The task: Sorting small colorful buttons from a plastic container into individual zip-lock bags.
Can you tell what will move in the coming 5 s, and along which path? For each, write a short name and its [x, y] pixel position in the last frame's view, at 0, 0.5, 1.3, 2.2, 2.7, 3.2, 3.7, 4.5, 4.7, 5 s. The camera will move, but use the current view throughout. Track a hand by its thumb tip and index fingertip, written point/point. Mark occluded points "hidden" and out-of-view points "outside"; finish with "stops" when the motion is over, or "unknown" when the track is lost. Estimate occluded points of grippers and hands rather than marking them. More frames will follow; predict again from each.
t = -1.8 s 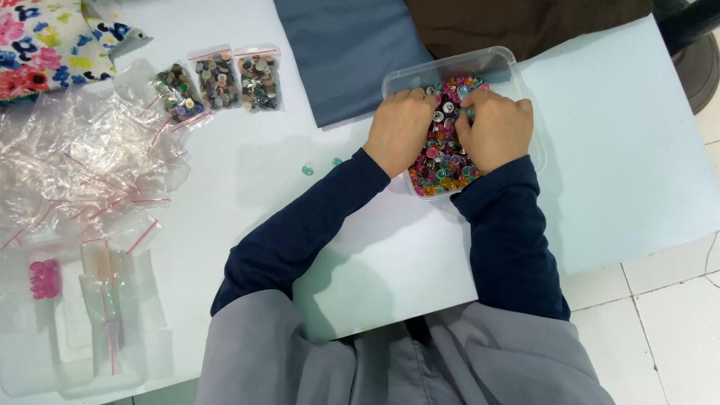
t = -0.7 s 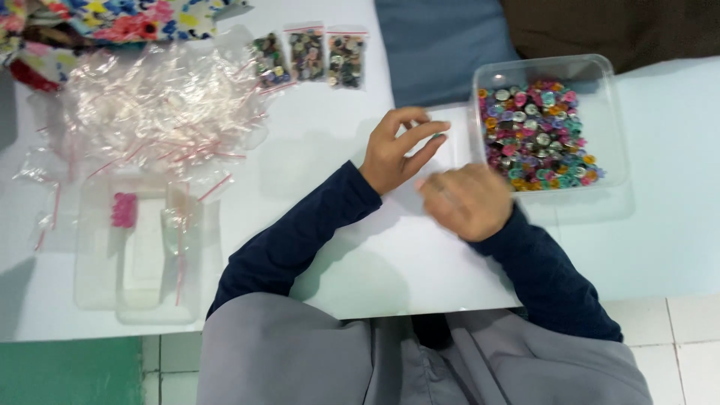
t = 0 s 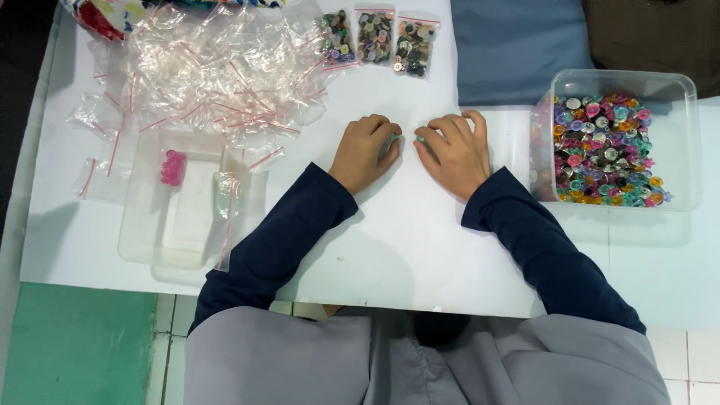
left hand: [394, 140]/[397, 132] [393, 149]/[397, 139] [391, 148]/[394, 139] [409, 143]/[412, 133] [409, 145]/[413, 130] [416, 149]/[418, 120] [592, 154]/[596, 88] [566, 155]/[602, 114] [581, 150]/[602, 121] [603, 130]/[616, 114]
right hand: [415, 140]/[419, 133] [413, 144]/[415, 131] [437, 143]/[438, 139] [469, 147]/[461, 132] [449, 152]/[453, 137] [444, 145]/[457, 122] [602, 128]/[696, 65] [585, 154]/[617, 99] [602, 146]/[618, 107] [623, 138]/[625, 109]

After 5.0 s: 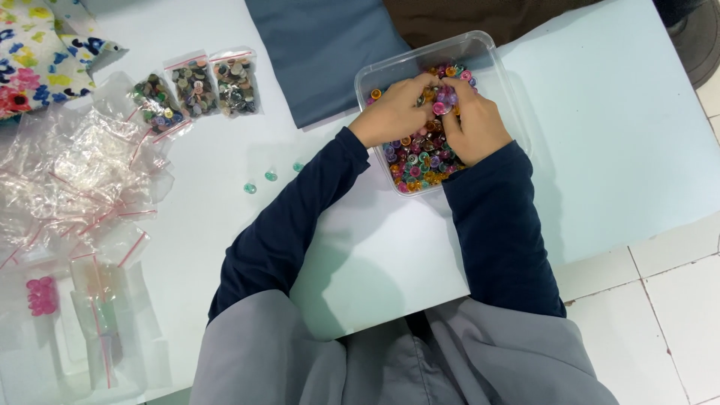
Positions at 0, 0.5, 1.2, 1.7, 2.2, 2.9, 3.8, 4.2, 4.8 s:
teal translucent button: hidden hidden hidden hidden hidden hidden hidden [430, 80] [399, 75]
left hand: [430, 108]/[440, 86] [434, 82]/[453, 82] [435, 85]/[445, 79] [433, 79]/[445, 70] [424, 72]/[448, 60] [429, 77]/[451, 65] [445, 86]/[438, 91] [429, 86]/[438, 75] [404, 84]/[407, 61]
right hand: [450, 108]/[443, 81] [458, 109]/[440, 80] [436, 110]/[433, 90] [449, 90]/[442, 84] [434, 112]/[431, 98] [423, 131]/[428, 116] [450, 94]/[447, 93] [437, 105]/[435, 82] [444, 95]/[440, 78]

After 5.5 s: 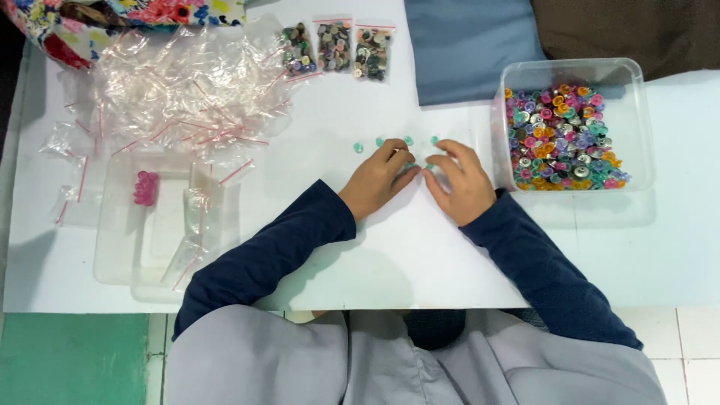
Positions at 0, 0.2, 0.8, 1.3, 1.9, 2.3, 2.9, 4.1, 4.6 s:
teal translucent button: [429, 166] [437, 158] [435, 153] [437, 151] hidden hidden [439, 153] stops
left hand: [414, 167]/[410, 161] [414, 164]/[405, 157] [418, 159]/[414, 152] [416, 158]/[414, 149] [417, 163]/[416, 145] [521, 129]/[529, 114] [515, 128]/[528, 103] [554, 119]/[561, 110] [555, 122]/[571, 86]
right hand: [426, 166]/[430, 157] [434, 159]/[435, 151] [431, 156]/[423, 140] [434, 155]/[425, 140] [431, 160]/[428, 139] [564, 114]/[563, 94] [530, 155]/[544, 117] [593, 105]/[572, 102] [560, 138]/[572, 101]

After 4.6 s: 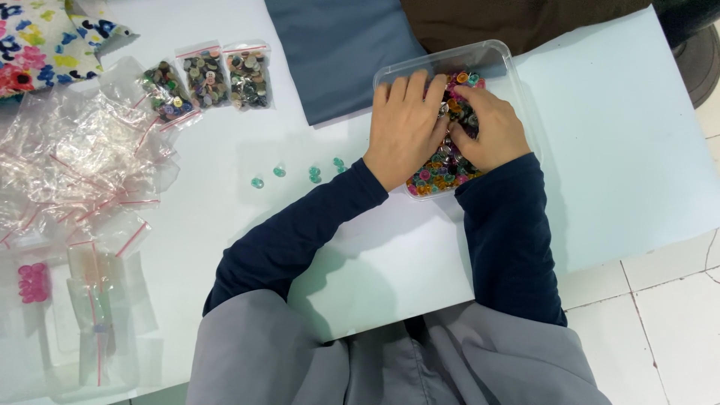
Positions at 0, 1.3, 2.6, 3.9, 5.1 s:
left hand: [441, 114]/[442, 78] [432, 122]/[439, 101] [413, 120]/[409, 126] [271, 196]/[252, 177] [266, 199]/[269, 184]
right hand: [454, 126]/[456, 88] [462, 101]/[460, 85] [447, 109]/[439, 94] [274, 195]/[259, 171] [287, 190]/[283, 177]

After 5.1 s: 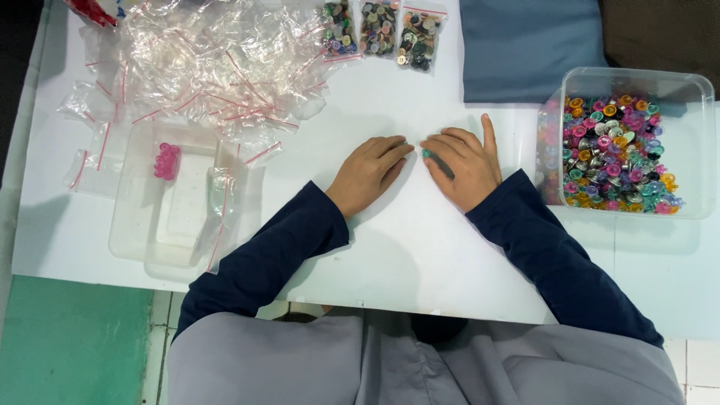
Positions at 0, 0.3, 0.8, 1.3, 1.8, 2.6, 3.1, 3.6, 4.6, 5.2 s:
left hand: [402, 160]/[411, 147] [403, 159]/[409, 146] [403, 160]/[409, 144] [420, 161]/[423, 136] [587, 155]/[604, 141] [579, 153]/[616, 121] [589, 147]/[646, 108] [591, 148]/[640, 117] [576, 132]/[603, 116] [590, 127]/[623, 109]
right hand: [424, 158]/[424, 144] [424, 158]/[422, 147] [425, 159]/[422, 145] [469, 169]/[468, 151] [599, 188]/[637, 112] [592, 161]/[622, 116] [618, 156]/[649, 106] [675, 114]/[639, 121] [646, 133]/[647, 111] [609, 178]/[611, 159]

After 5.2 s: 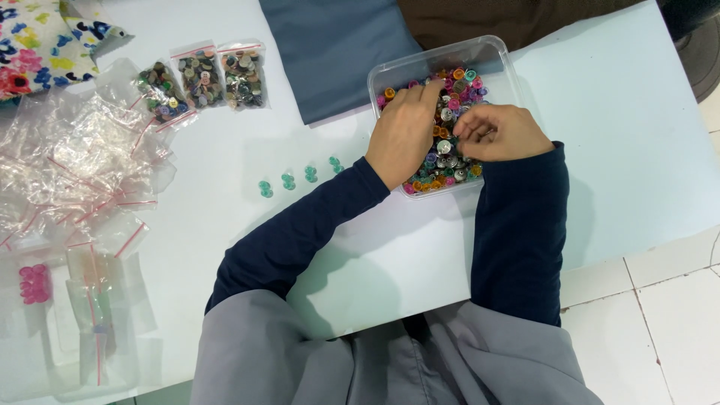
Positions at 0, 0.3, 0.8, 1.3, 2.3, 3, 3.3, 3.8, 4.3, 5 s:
teal translucent button: hidden hidden hidden hidden hidden [235, 183] [222, 219] [225, 213] [221, 216] [215, 219]
teal translucent button: hidden hidden hidden hidden hidden hidden hidden [236, 204] [228, 207] [217, 213]
left hand: [423, 111]/[438, 88] [419, 109]/[429, 93] [414, 111]/[425, 103] [422, 117]/[426, 114] [450, 115]/[461, 101] [251, 179]/[235, 177] [238, 216]/[224, 211] [237, 218]/[223, 200] [206, 226]/[192, 211] [160, 248]/[128, 220]
right hand: [460, 150]/[456, 132] [477, 117]/[460, 115] [477, 115]/[456, 116] [476, 117]/[457, 116] [449, 109]/[452, 109] [363, 160]/[358, 148] [252, 220]/[243, 220] [247, 206]/[223, 192] [220, 235]/[198, 227] [182, 245]/[158, 226]

